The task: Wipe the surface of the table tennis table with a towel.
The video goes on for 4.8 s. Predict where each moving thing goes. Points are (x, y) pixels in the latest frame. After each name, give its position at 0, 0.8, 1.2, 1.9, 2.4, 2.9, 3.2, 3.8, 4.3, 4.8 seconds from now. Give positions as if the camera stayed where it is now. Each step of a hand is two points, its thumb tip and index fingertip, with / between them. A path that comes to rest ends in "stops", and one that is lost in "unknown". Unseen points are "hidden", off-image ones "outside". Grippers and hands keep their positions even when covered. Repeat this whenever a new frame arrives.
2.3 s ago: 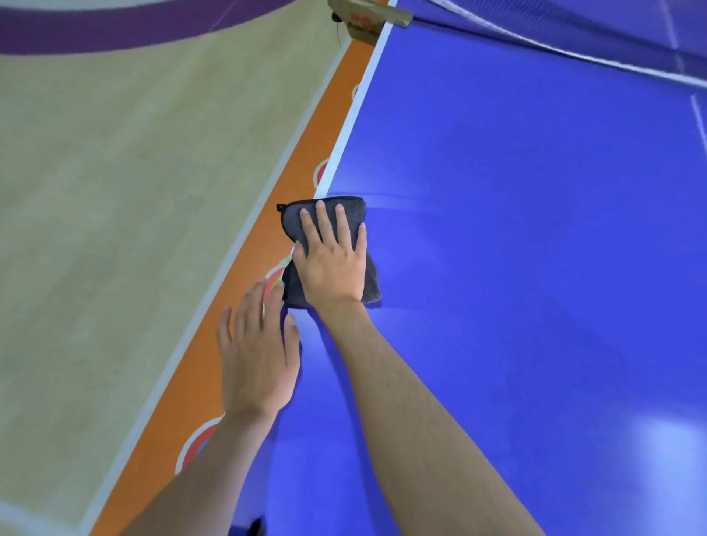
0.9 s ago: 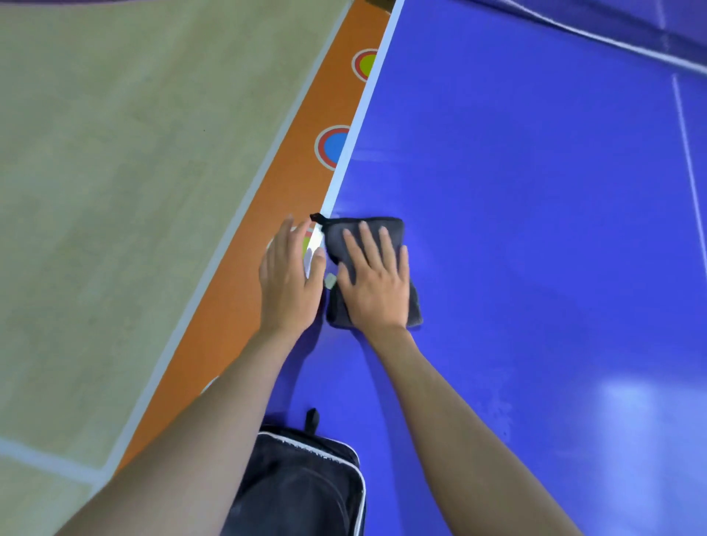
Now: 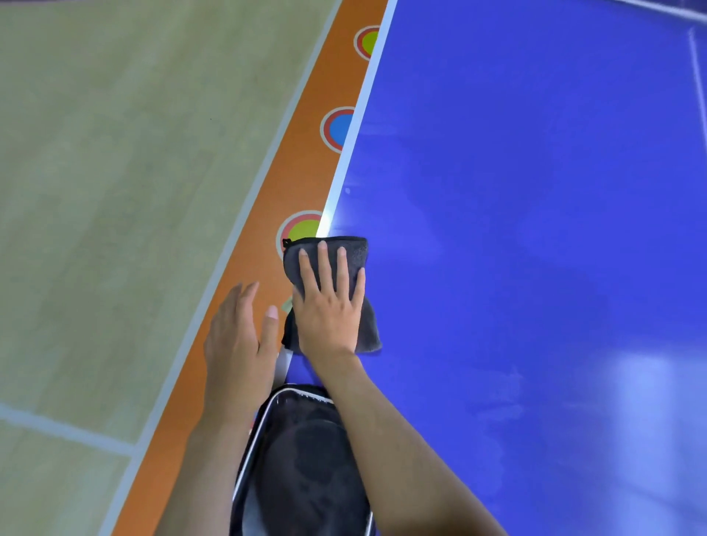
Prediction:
dark gray folded towel: (329, 294) (483, 364) (475, 375) outside outside stops
black 361° paddle case with clear front: (303, 475) (303, 475) (303, 475) (303, 475) (303, 475) (304, 499) (307, 493) (310, 492) (396, 510) outside
left hand: (270, 307)/(255, 282) (348, 343)/(336, 308) (349, 376)/(341, 336) outside outside outside/(218, 489) (240, 535)/(231, 488) (254, 523)/(243, 487) outside/(336, 500) outside
right hand: (296, 288)/(307, 251) (459, 349)/(476, 316) (453, 363)/(463, 325) outside outside outside outside outside outside outside

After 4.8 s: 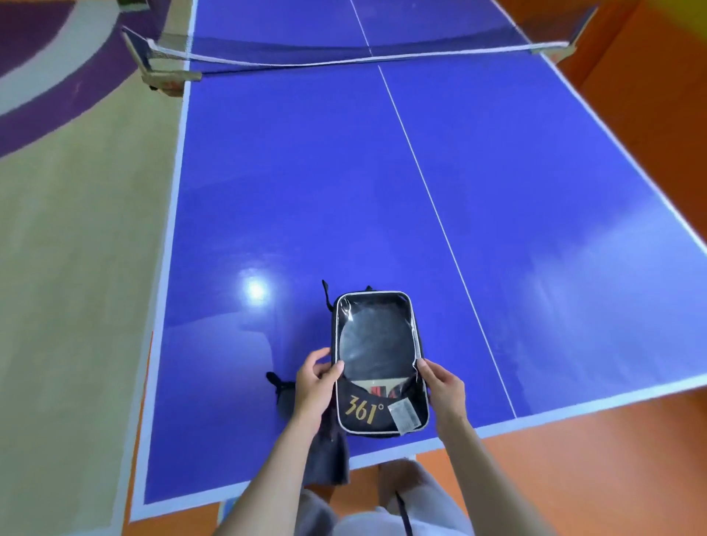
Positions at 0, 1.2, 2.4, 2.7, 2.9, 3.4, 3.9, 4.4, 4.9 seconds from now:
dark gray folded towel: (312, 434) (312, 434) (304, 370) (244, 336) (182, 352) (246, 343) (311, 361) (206, 399) (222, 426)
black 361° paddle case with clear front: (379, 362) (425, 369) stops
left hand: (343, 365)/(334, 353) (346, 383)/(349, 378) (161, 395)/(152, 381) (155, 397)/(153, 381) (148, 399)/(148, 381) (155, 396)/(150, 387) (158, 396)/(154, 389) (133, 409)/(140, 390) (121, 457)/(128, 435)
right hand: (419, 363)/(415, 363) (425, 353)/(424, 344) (282, 365)/(285, 336) (220, 330)/(223, 304) (152, 350)/(155, 326) (223, 339)/(226, 313) (286, 355)/(300, 327) (179, 398)/(189, 363) (197, 423)/(204, 389)

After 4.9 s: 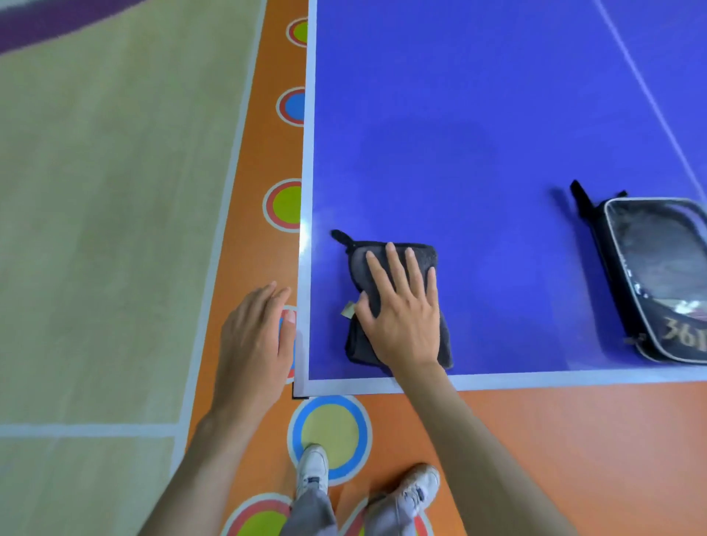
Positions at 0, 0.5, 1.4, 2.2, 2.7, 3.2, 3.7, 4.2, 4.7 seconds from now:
dark gray folded towel: (395, 305) (543, 328) (330, 311) (333, 128) (330, 73) (336, 116) (337, 259) (375, 343) (393, 191)
left hand: (284, 314)/(282, 293) (310, 326)/(307, 302) (257, 306)/(260, 287) (292, 185)/(292, 170) (309, 170)/(302, 147) (305, 188)/(298, 182) (274, 286)/(260, 258) (293, 304)/(275, 271) (336, 207)/(321, 188)
right hand: (368, 295)/(376, 256) (508, 310)/(526, 275) (304, 296)/(319, 258) (309, 127)/(318, 100) (309, 69)/(312, 49) (314, 114)/(318, 91) (312, 253)/(321, 219) (343, 336)/(351, 291) (366, 191)/(375, 159)

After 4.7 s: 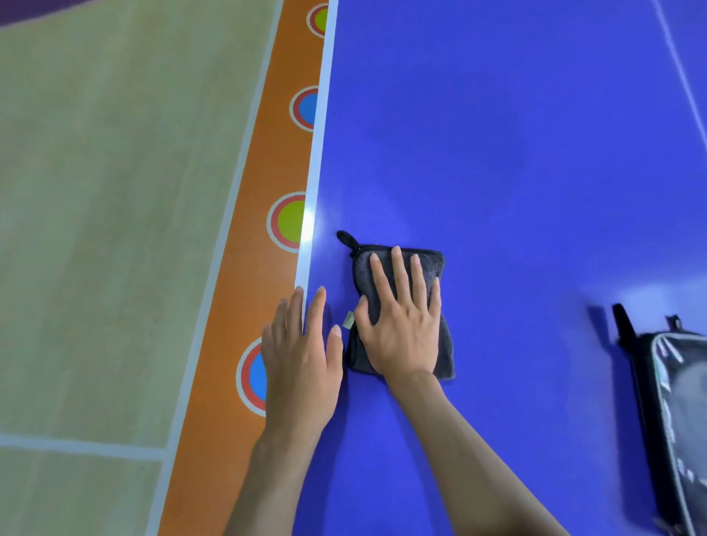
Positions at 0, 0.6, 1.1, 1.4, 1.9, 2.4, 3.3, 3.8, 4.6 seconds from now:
dark gray folded towel: (400, 313) (397, 141) (406, 200) (416, 330) (438, 519) (446, 365) (454, 118) (464, 199) (500, 497)
left hand: (331, 327)/(316, 296) (348, 253)/(330, 228) (344, 300)/(328, 267) (339, 379)/(325, 339) (350, 471)/(336, 427) (371, 376)/(360, 352) (409, 246)/(395, 226) (413, 302)/(396, 268) (418, 436)/(413, 406)
right hand: (369, 298)/(383, 257) (369, 129)/(377, 100) (378, 188)/(386, 159) (387, 319)/(399, 280) (406, 498)/(423, 451) (416, 348)/(429, 306) (430, 105)/(435, 82) (439, 188)/(444, 161) (465, 474)/(482, 426)

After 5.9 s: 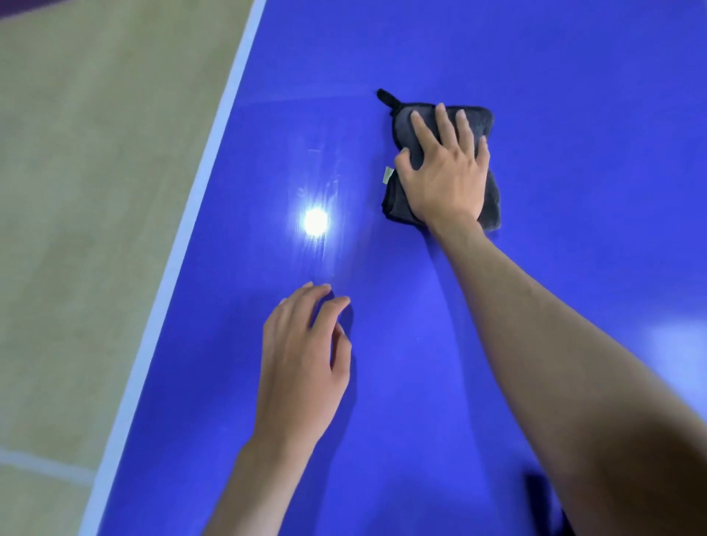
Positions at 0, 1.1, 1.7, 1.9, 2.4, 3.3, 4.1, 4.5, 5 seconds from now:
dark gray folded towel: (443, 167) outside outside (487, 475) (494, 229) (468, 393) outside outside outside
black 361° paddle case with clear front: (555, 522) (555, 522) (555, 522) (555, 522) (555, 522) (555, 522) (555, 522) (555, 522) outside
left hand: (331, 330)/(339, 303) outside outside (321, 532)/(338, 512) (389, 376)/(404, 356) outside/(401, 518) outside outside outside
right hand: (409, 150)/(421, 115) outside outside/(457, 518) (446, 446)/(474, 392) (459, 212)/(475, 173) (429, 376)/(446, 327) outside outside outside

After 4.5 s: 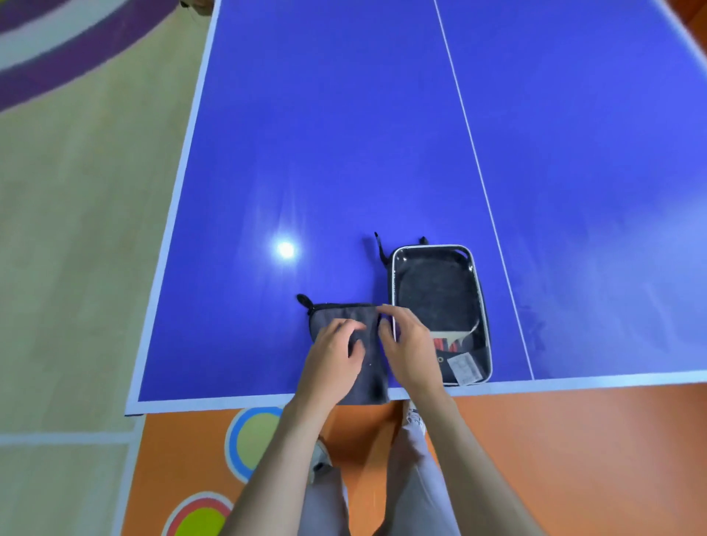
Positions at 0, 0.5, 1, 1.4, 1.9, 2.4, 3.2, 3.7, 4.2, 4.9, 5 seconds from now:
dark gray folded towel: (349, 353) (349, 353) (349, 353) (349, 353) (349, 353) (349, 353) (344, 350) (345, 353) (364, 296) (380, 140) (378, 128)
black 361° paddle case with clear front: (439, 315) (435, 316) (428, 322) (422, 311) (295, 317) (223, 333) (197, 331) stops
left hand: (358, 339)/(363, 326) (414, 302)/(392, 276) (407, 306)/(387, 291) (394, 295)/(385, 279) (245, 306)/(240, 290) (157, 329)/(151, 315) (239, 334)/(245, 318) (287, 354)/(292, 339) (315, 269)/(317, 258) (336, 198)/(331, 188) (338, 195)/(332, 189)
right hand: (386, 322)/(379, 310) (486, 287)/(490, 281) (476, 298)/(474, 301) (470, 289)/(469, 293) (333, 294)/(334, 299) (249, 313)/(246, 313) (333, 352)/(342, 329) (321, 350)/(335, 323) (350, 298)/(354, 265) (365, 138)/(369, 120) (363, 127)/(366, 110)

